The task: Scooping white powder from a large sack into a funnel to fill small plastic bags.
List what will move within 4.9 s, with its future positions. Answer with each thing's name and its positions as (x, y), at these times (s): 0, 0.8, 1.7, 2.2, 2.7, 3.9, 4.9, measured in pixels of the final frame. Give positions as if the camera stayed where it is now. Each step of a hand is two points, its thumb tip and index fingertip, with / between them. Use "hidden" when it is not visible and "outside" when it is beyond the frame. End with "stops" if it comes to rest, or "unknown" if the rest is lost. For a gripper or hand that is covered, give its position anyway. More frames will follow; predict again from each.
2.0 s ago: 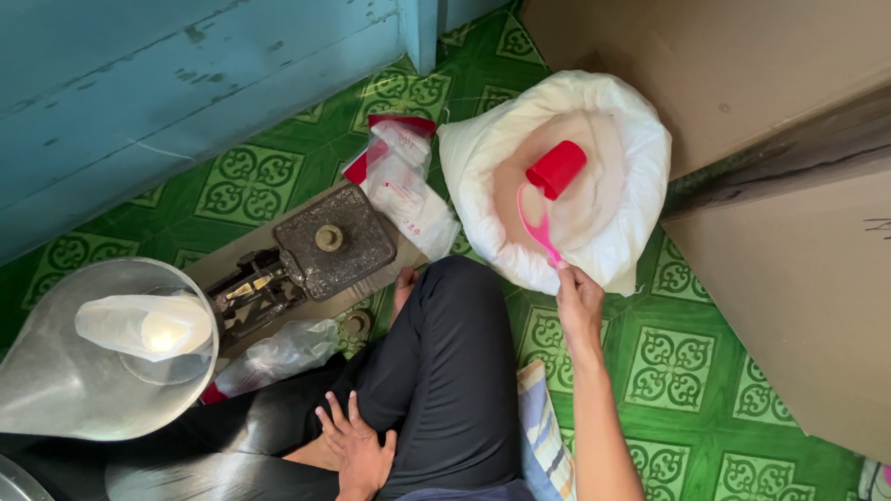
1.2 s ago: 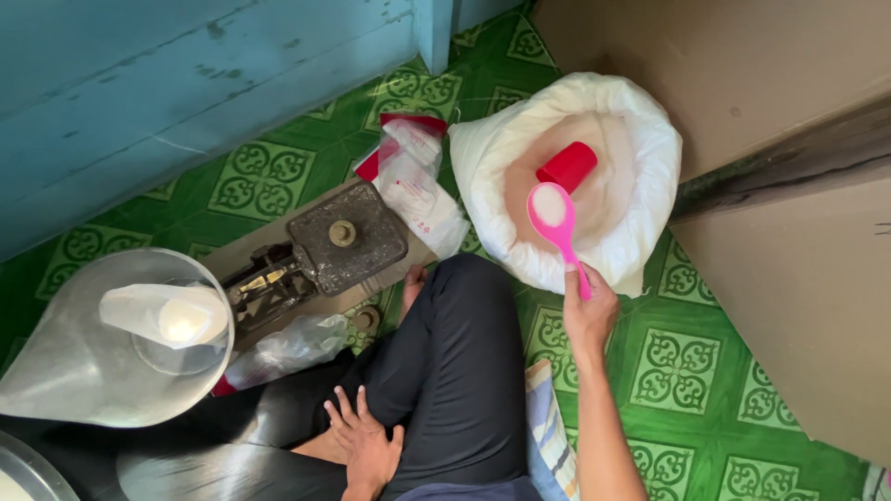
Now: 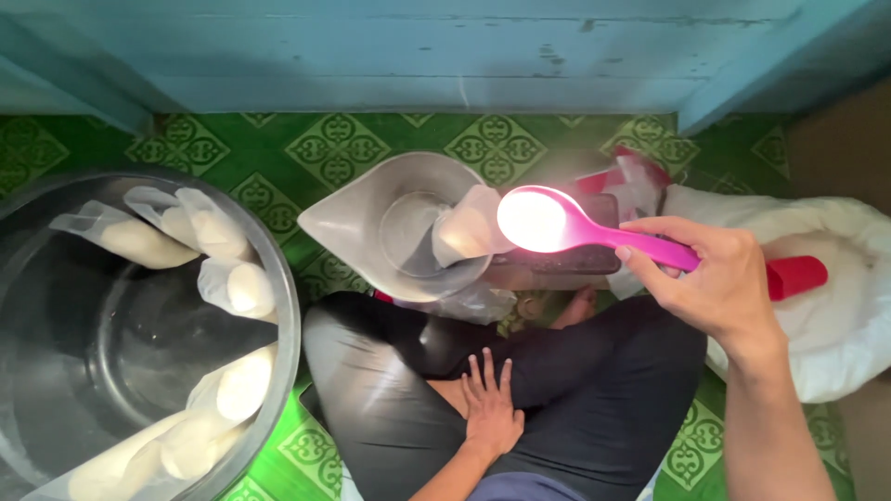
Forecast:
pink plastic spoon: (585, 232) (534, 221) (506, 226) (507, 223) (515, 221) (508, 219) (516, 217)
right hand: (630, 255)/(637, 224) (572, 242)/(577, 216) (539, 241)/(547, 217) (539, 237)/(546, 216) (550, 238)/(556, 217) (537, 235)/(541, 211) (549, 230)/(551, 213)

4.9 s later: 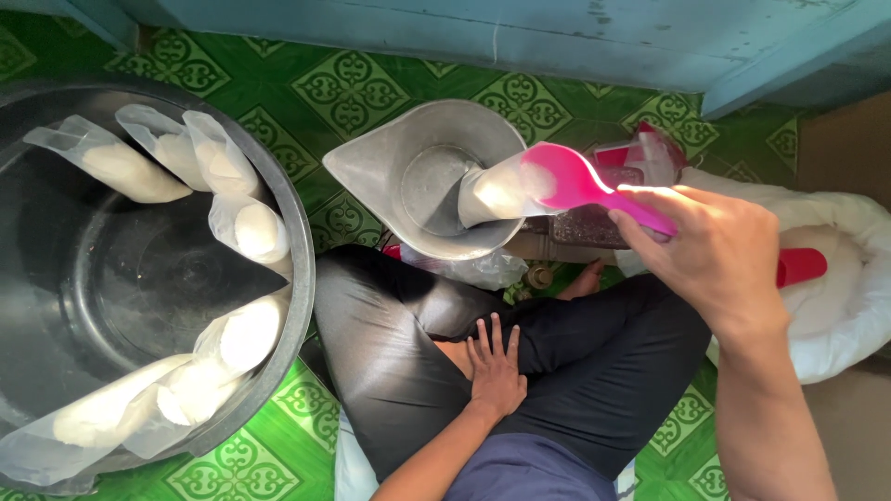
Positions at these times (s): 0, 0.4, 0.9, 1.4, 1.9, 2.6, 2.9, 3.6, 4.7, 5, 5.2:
pink plastic spoon: (593, 191) (565, 197) (562, 196) (610, 194) (729, 227) (811, 323) (804, 331) (768, 315) (771, 314) stops
left hand: (520, 374)/(511, 326) (519, 374)/(511, 325) (517, 373)/(510, 324) (516, 372)/(507, 322) (509, 375)/(503, 325) (499, 379)/(492, 327) stops
right hand: (628, 208)/(634, 190) (594, 208)/(597, 191) (597, 212)/(587, 192) (635, 225)/(649, 197) (747, 263)/(766, 247) (816, 352)/(825, 349) (807, 358)/(813, 346) (763, 336)/(774, 323) (765, 349)/(768, 349) (767, 350)/(762, 356) (767, 349)/(759, 356)

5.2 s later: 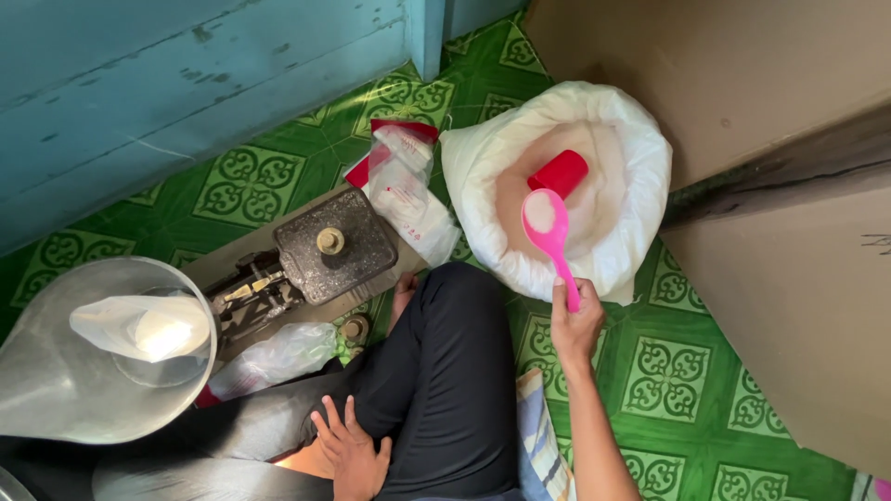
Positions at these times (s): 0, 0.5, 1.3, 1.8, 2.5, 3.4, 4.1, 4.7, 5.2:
pink plastic spoon: (553, 244) (541, 244) (325, 299) (138, 369) (82, 406) (39, 432) (34, 423) (40, 429) (7, 454)
left hand: (386, 441)/(346, 402) (386, 440)/(345, 405) (392, 445)/(347, 409) (377, 457)/(340, 414) (376, 455)/(316, 431) (378, 453)/(321, 427) (378, 454)/(339, 412) stops
right hand: (559, 284)/(561, 292) (549, 283)/(548, 289) (373, 325)/(371, 298) (191, 389)/(179, 358) (137, 426)/(114, 398) (63, 447)/(67, 399) (49, 429)/(72, 396) (55, 432)/(72, 405) (52, 462)/(25, 444)

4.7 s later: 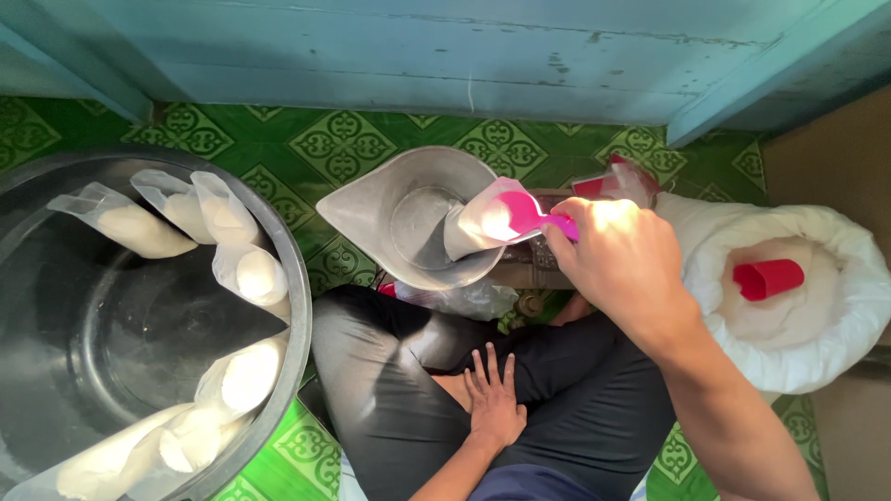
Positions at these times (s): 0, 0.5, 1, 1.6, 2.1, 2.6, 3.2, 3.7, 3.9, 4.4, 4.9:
pink plastic spoon: (536, 218) (542, 220) (569, 226) (720, 256) (789, 309) (797, 342) (767, 332) (759, 328) (754, 330) (771, 331) (802, 312)
left hand: (520, 404)/(506, 354) (517, 404)/(505, 353) (516, 402)/(503, 353) (507, 410)/(495, 357) (502, 410)/(489, 359) (499, 414)/(489, 361) (501, 414)/(491, 361) (505, 412)/(494, 360) stops
right hand: (557, 225)/(569, 215) (570, 240)/(566, 219) (597, 257)/(600, 227) (738, 297)/(749, 280) (800, 349)/(816, 351) (792, 368)/(806, 360) (768, 361)/(775, 346) (756, 361)/(767, 348) (755, 365)/(755, 355) (765, 362)/(763, 356) (809, 354)/(813, 348)

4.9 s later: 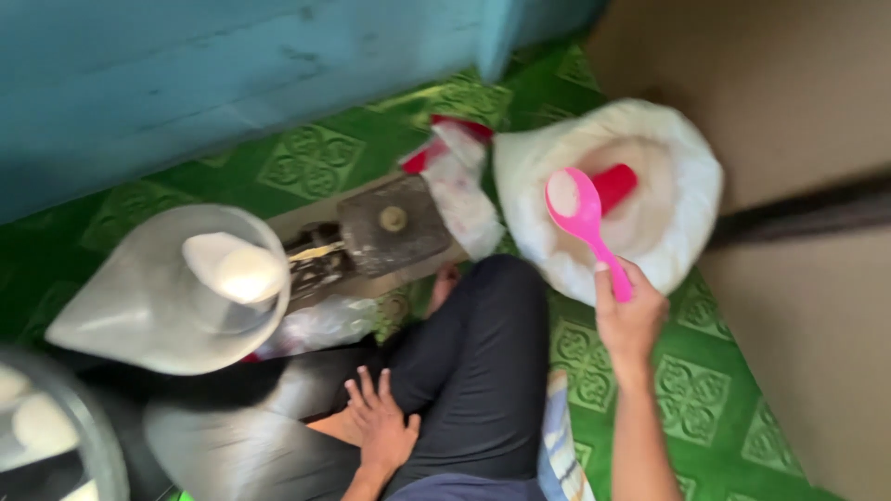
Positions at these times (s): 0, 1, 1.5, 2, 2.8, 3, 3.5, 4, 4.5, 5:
pink plastic spoon: (588, 230) (230, 290) (212, 300) (207, 307) (194, 320) (193, 320) (187, 317) (185, 318) (205, 307) (203, 304)
left hand: (414, 418)/(381, 375) (403, 427)/(371, 383) (409, 422)/(359, 388) (396, 432)/(367, 385) (395, 431)/(368, 383) (395, 431)/(366, 384) (396, 428)/(369, 381) (397, 427)/(368, 380) (400, 424)/(370, 379) (402, 421)/(370, 378)
right hand: (603, 271)/(611, 260) (272, 318)/(271, 286) (254, 333)/(251, 300) (249, 339)/(244, 305) (240, 348)/(230, 318) (237, 346)/(228, 317) (232, 346)/(225, 315) (231, 345)/(220, 315) (250, 336)/(238, 307) (250, 331)/(232, 305)

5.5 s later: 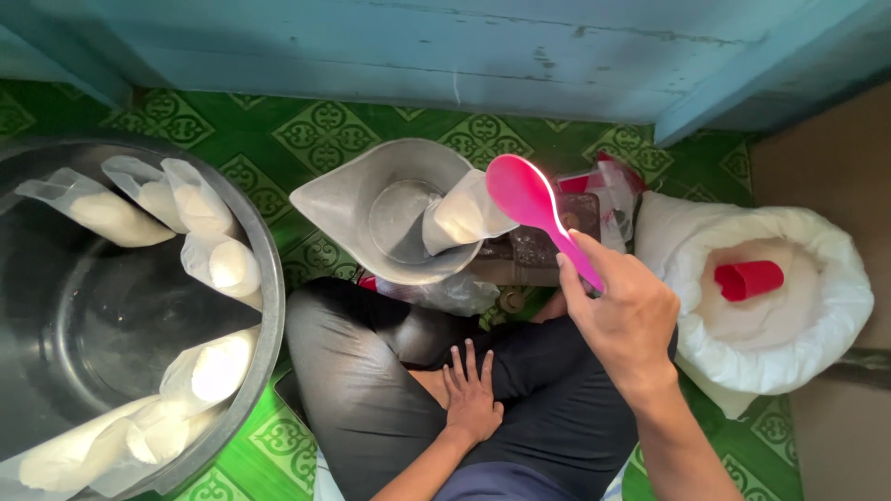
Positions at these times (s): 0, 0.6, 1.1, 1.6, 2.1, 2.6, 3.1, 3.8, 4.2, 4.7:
pink plastic spoon: (547, 220) (677, 253) (769, 317) (781, 341) (760, 338) (757, 335) (741, 327) (737, 326) (741, 324) (780, 310)
right hand: (573, 258)/(580, 230) (698, 296)/(703, 307) (786, 351)/(777, 368) (787, 365)/(787, 384) (758, 357)/(755, 376) (763, 359)/(755, 374) (741, 359)/(733, 384) (735, 360)/(722, 383) (739, 357)/(727, 378) (787, 349)/(783, 374)

